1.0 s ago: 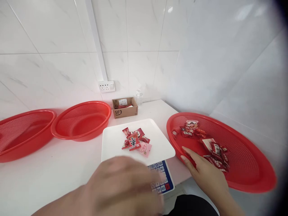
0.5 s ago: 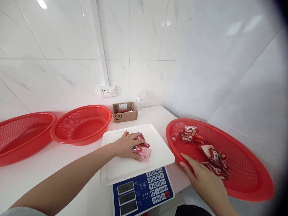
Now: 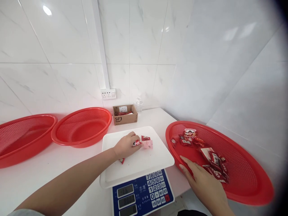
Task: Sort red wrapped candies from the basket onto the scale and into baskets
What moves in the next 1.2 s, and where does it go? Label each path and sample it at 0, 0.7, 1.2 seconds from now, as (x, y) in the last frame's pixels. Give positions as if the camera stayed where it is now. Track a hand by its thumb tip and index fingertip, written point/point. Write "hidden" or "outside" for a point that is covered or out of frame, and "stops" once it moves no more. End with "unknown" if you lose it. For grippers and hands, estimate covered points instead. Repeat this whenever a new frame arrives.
handful of red wrapped candies: (135, 143) (94, 124) hidden
left hand: (141, 144)/(139, 144) (102, 122)/(98, 118) (140, 164)/(142, 139)

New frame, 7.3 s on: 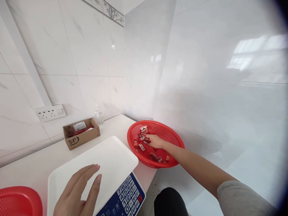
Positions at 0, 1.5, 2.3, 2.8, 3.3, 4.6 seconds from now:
bunch of red wrapped candies: (146, 140) (95, 171) (94, 175) (97, 171) (97, 171) (97, 175)
left hand: (96, 177)/(98, 168) (88, 184)/(95, 170) (95, 189)/(97, 167) (98, 187)/(99, 167) (93, 186)/(93, 169) (94, 191)/(100, 173)
right hand: (144, 143)/(144, 141) (110, 172)/(102, 168) (99, 170)/(95, 166) (146, 151)/(145, 148) (145, 142)/(145, 140) (105, 159)/(100, 157)

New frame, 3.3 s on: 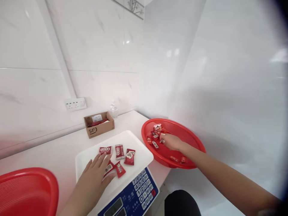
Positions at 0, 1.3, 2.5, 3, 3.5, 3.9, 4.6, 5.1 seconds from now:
bunch of red wrapped candies: (115, 160) (114, 162) (113, 163) (113, 163) (121, 160) (119, 161) (121, 156) (123, 156)
left hand: (112, 171)/(110, 156) (113, 176)/(117, 161) outside/(105, 189) (115, 162)/(105, 148) (130, 159)/(123, 148) (129, 152)/(120, 145) (130, 155)/(120, 143) (131, 166)/(131, 149)
right hand: (160, 139)/(159, 138) (121, 150)/(116, 147) (147, 155)/(142, 148) (166, 163)/(162, 158) stops

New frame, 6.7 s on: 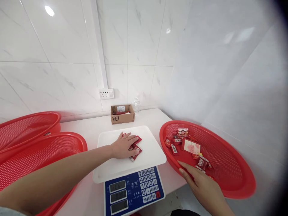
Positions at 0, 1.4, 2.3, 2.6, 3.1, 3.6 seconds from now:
bunch of red wrapped candies: (134, 146) (133, 150) (115, 147) (116, 150) (97, 142) (69, 169)
left hand: (140, 151)/(140, 138) (139, 154)/(138, 146) (125, 139)/(123, 137) (121, 153)/(118, 147) (98, 146)/(99, 142) (94, 151)/(94, 134)

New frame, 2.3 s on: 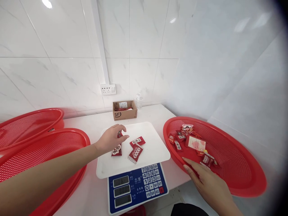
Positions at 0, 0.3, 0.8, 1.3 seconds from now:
bunch of red wrapped candies: (118, 144) (118, 147) (99, 139) (72, 165)
left hand: (128, 136)/(125, 134) (123, 150)/(120, 143) (100, 143)/(101, 138) (96, 147)/(96, 131)

